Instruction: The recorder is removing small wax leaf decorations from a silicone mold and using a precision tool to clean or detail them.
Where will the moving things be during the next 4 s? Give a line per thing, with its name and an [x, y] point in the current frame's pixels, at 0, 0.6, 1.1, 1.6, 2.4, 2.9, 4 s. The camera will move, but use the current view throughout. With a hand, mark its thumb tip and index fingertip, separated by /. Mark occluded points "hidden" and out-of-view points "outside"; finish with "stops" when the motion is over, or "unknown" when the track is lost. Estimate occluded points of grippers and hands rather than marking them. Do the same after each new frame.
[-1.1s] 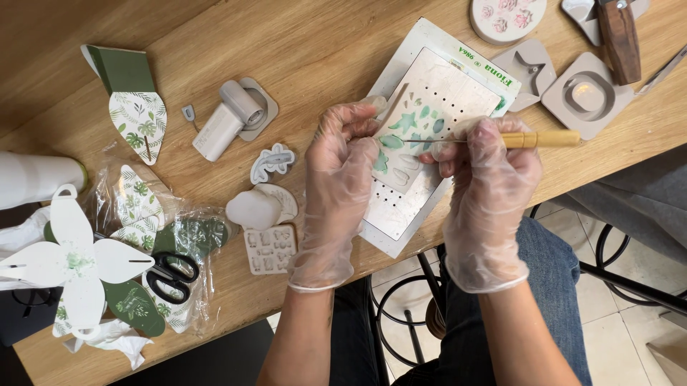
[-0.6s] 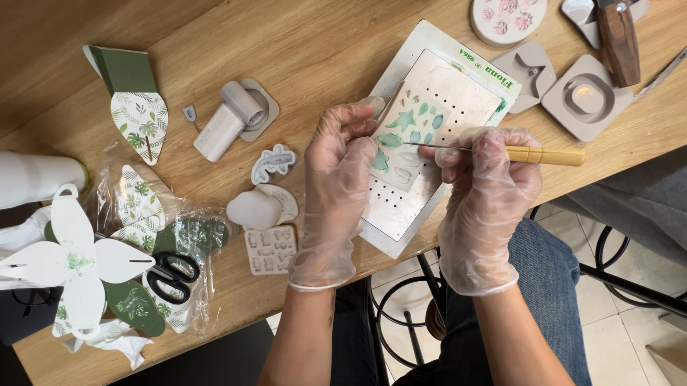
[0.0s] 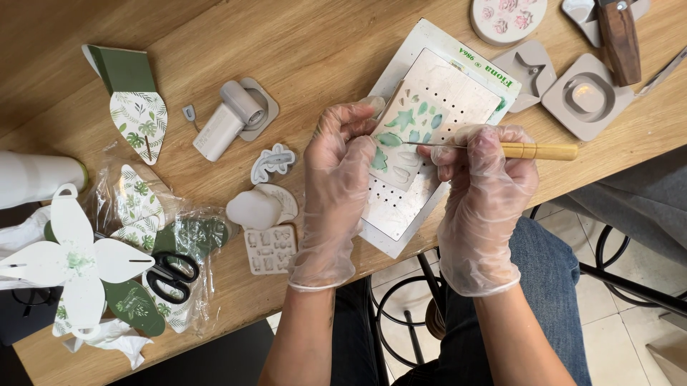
wooden-handled needle tool: [493, 149] [494, 149] [489, 146] [488, 148] [477, 152] [556, 149] [612, 158]
green wax leaf: [390, 139] [389, 139] [388, 138] [389, 137] [383, 147] [391, 135] [427, 95]
left hand: [370, 144]/[377, 112] [368, 149]/[374, 109] [369, 143]/[375, 108] [370, 141]/[378, 111] [383, 157]/[386, 103] [394, 151]/[395, 137] [425, 91]/[431, 79]
right hand: [484, 132]/[484, 142] [490, 130]/[483, 142] [481, 131]/[475, 141] [481, 134]/[478, 141] [466, 140]/[469, 144] [544, 127]/[529, 121] [567, 142]/[600, 132]

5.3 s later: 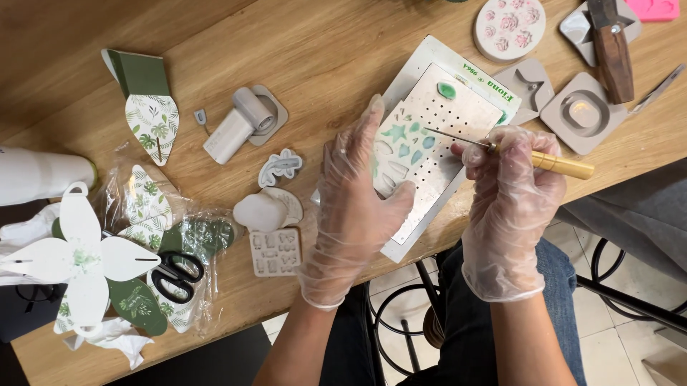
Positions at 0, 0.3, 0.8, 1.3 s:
left hand: [409, 183]/[376, 103] [413, 182]/[383, 99] [427, 184]/[397, 106] [426, 179]/[399, 107]

